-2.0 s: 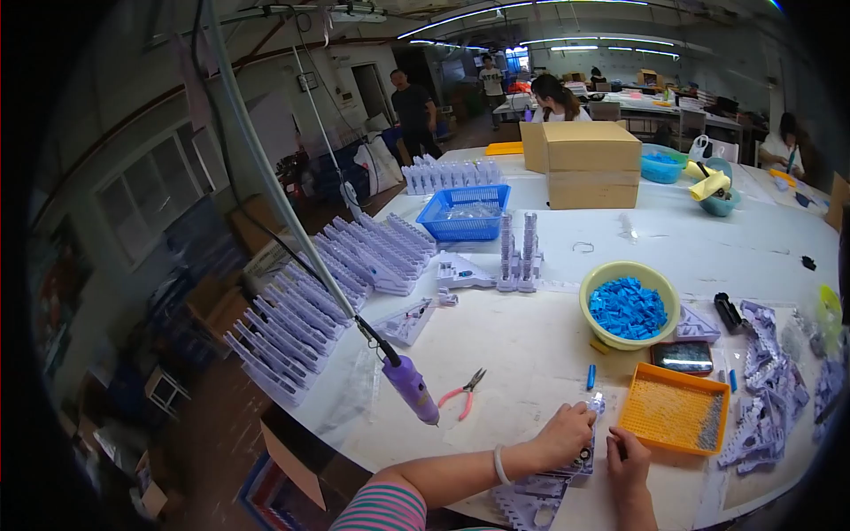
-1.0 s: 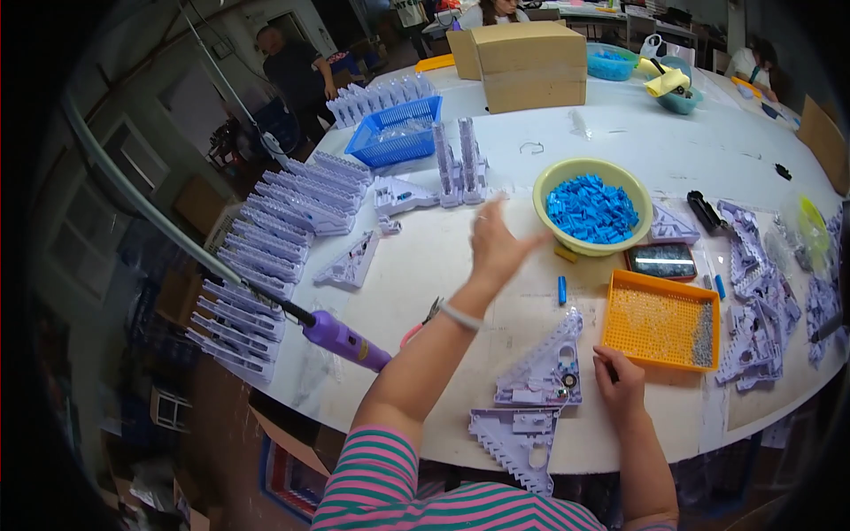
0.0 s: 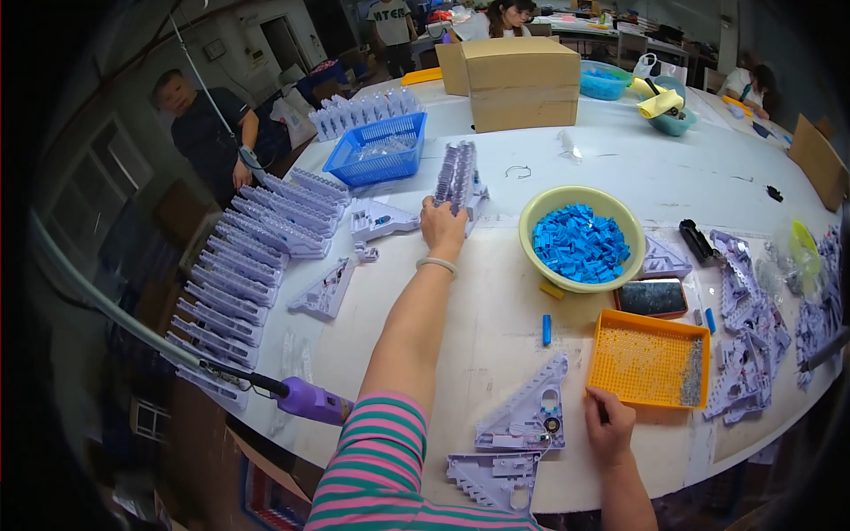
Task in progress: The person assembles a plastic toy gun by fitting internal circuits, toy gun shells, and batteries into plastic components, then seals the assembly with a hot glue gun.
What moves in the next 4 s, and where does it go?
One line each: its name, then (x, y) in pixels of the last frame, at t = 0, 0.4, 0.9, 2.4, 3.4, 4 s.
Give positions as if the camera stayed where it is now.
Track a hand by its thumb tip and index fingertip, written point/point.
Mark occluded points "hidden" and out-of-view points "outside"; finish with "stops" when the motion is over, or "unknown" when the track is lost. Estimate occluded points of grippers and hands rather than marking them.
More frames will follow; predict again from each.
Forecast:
pair of assembled lavender toy gun bodies: (458, 182) (461, 192) (493, 168) (776, 393) (768, 392) (768, 392)
toy gun shell half with speaker and wiring: (530, 413) (530, 413) (530, 413) (530, 413) (530, 413) (552, 415)
left hand: (461, 211)/(448, 205) (470, 222)/(452, 220) (493, 205)/(482, 207) (745, 416)/(749, 394) (509, 388)/(511, 377) (547, 405)/(548, 401)
right hand: (590, 400)/(590, 391) (593, 387)/(593, 379) (601, 385)/(601, 377) (566, 389)/(573, 386) (596, 390)/(604, 369) (586, 404)/(585, 391)

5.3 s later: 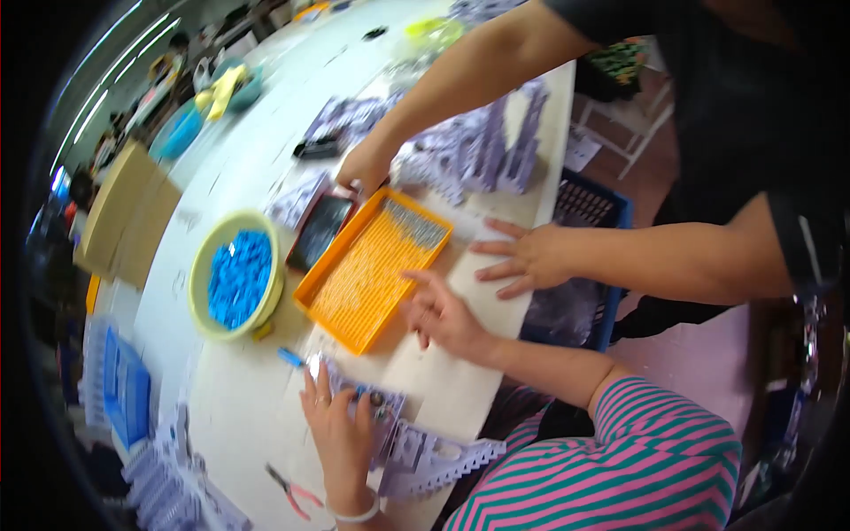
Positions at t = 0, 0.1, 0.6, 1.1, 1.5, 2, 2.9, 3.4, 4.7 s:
toy gun shell half with speaker and wiring: (368, 409) (366, 412) (371, 406) (384, 397) (368, 417) (366, 418) (359, 412) (357, 407) (360, 402)
left hand: (363, 400)/(358, 398) (361, 401)/(355, 401) (364, 394)/(362, 398) (375, 392)/(367, 394) (356, 435)/(330, 413) (386, 487)/(363, 469) (396, 449)/(388, 440) (391, 444)/(387, 437) (366, 422)/(371, 415)
right hand: (406, 305)/(403, 275) (405, 328)/(399, 295) (409, 331)/(401, 305) (402, 369)/(383, 351) (380, 395)/(366, 391) (380, 388)/(367, 386) (401, 411)/(391, 406) (413, 416)/(399, 416) (422, 415)/(405, 413)

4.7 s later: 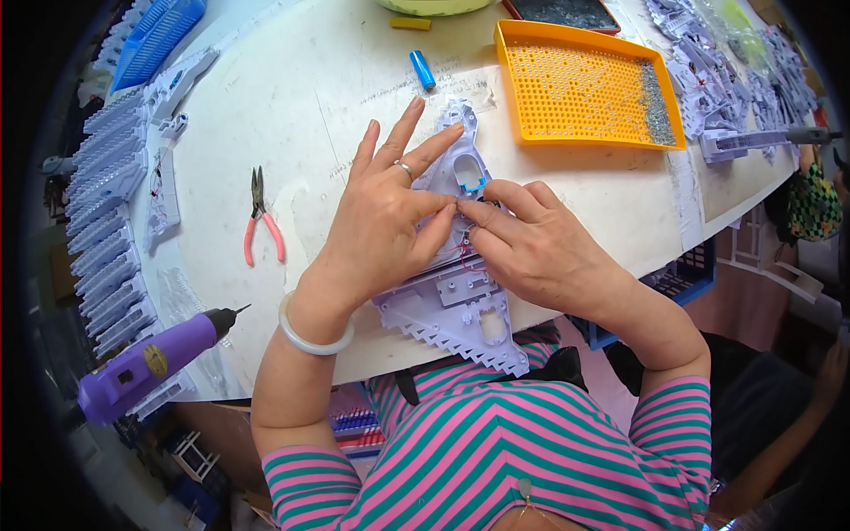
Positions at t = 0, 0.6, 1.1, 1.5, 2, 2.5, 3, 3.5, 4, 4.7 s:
toy gun shell half with speaker and wiring: (454, 186) (455, 188) (456, 188) (462, 193) (449, 209) (450, 205) (448, 201) (450, 197) (455, 195) (435, 176)
left hand: (440, 212)/(451, 209) (443, 212)/(444, 214) (446, 212)/(440, 216) (447, 203)/(446, 205) (368, 245)/(377, 230) (395, 267)/(399, 248) (432, 256)/(427, 250) (442, 255)/(444, 244) (442, 255)/(443, 248) (402, 249)/(415, 238)
right hand: (497, 258)/(488, 241) (494, 258)/(486, 241) (486, 255)/(480, 231) (500, 253)/(485, 231) (564, 247)/(553, 228) (535, 250)/(532, 236) (497, 237)/(502, 227) (482, 232)/(489, 226) (469, 249)/(480, 231) (442, 237)/(448, 229)

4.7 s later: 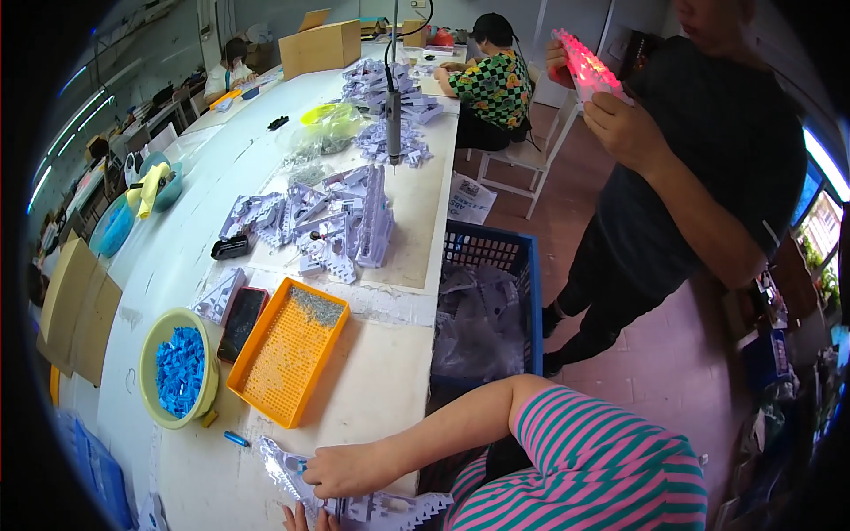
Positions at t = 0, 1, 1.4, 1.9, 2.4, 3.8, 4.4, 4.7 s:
toy gun shell half with speaker and wiring: (295, 478) (308, 485) (308, 481) (310, 470) (304, 469) (296, 465) hidden hidden
toy gun shell half with battery compartment: (385, 512) (385, 512) (385, 512) (401, 509) (377, 505) (305, 487) (302, 485) (317, 493)
left hand: (327, 520)/(322, 510) (342, 516)/(325, 511) (350, 527)/(330, 520) (365, 496)/(350, 479) (344, 492)/(332, 480) outside/(311, 515) (348, 529)/(312, 516) outside/(328, 525)
right hand: (336, 496)/(334, 489) (350, 478)/(327, 487) (401, 443)/(371, 452) (440, 482)/(408, 502) (389, 476)/(363, 484) (351, 477)/(300, 460) (345, 472)/(299, 465) (370, 477)/(319, 473)

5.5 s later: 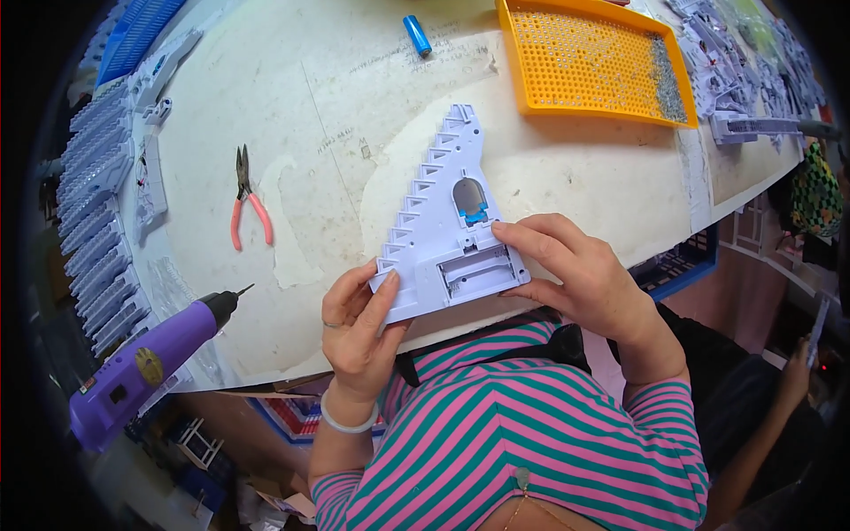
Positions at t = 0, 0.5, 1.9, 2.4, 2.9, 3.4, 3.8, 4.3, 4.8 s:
toy gun shell half with battery compartment: (445, 232) (441, 233) (440, 181) (456, 195) (441, 215) (444, 218) (441, 222) (441, 214) (481, 267)
left hand: (403, 309)/(396, 276) (398, 307)/(391, 269) (386, 267)/(375, 243) (415, 270)/(407, 254) (421, 286)/(418, 263) (422, 289)/(426, 265) (413, 286)/(407, 254) (416, 286)/(421, 259) (443, 365)/(429, 374)
right hand: (515, 292)/(496, 230) (517, 279)/(489, 217) (489, 237)/(466, 194) (516, 238)/(499, 187) (505, 261)/(490, 203) (514, 260)/(492, 205) (509, 279)/(518, 247) (515, 255)/(518, 236) (510, 298)/(514, 249)

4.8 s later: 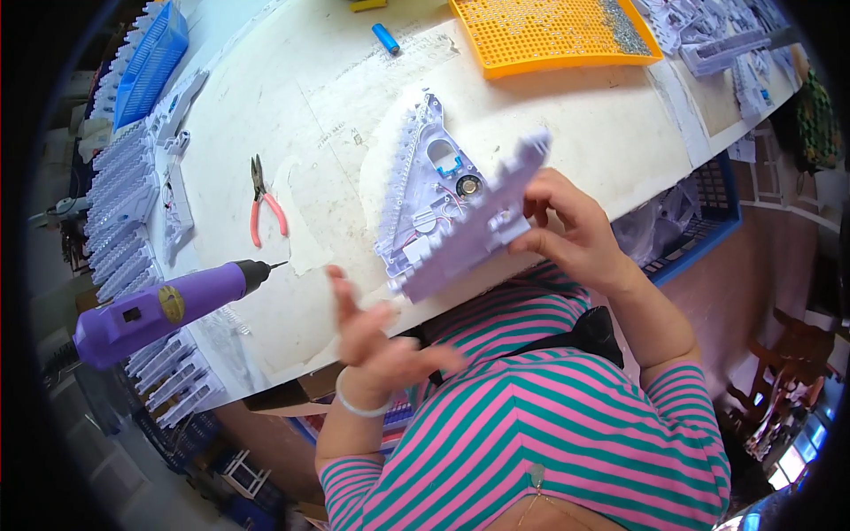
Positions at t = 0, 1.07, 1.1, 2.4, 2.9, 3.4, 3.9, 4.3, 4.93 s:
toy gun shell half with speaker and wiring: (428, 192) (453, 173) (452, 173) (446, 171) hidden hidden hidden hidden hidden
toy gun shell half with battery compartment: (475, 226) (512, 235) (507, 229) (427, 187) (430, 183) (435, 188) (437, 190) (440, 191) (445, 198)
left hand: (449, 324)/(429, 326) (465, 237)/(468, 228) (464, 236)/(465, 229) (410, 263)/(393, 220) (413, 269)/(397, 222) (413, 269)/(398, 232) (411, 270)/(395, 233) (399, 270)/(397, 235) (408, 272)/(399, 239)
right hand: (511, 253)/(504, 202) (523, 245)/(515, 196) (521, 244)/(515, 192) (468, 196)/(459, 132) (510, 216)/(479, 193) (511, 236)/(489, 209) (509, 238)/(490, 211) (515, 236)/(491, 210) (515, 253)/(498, 223)

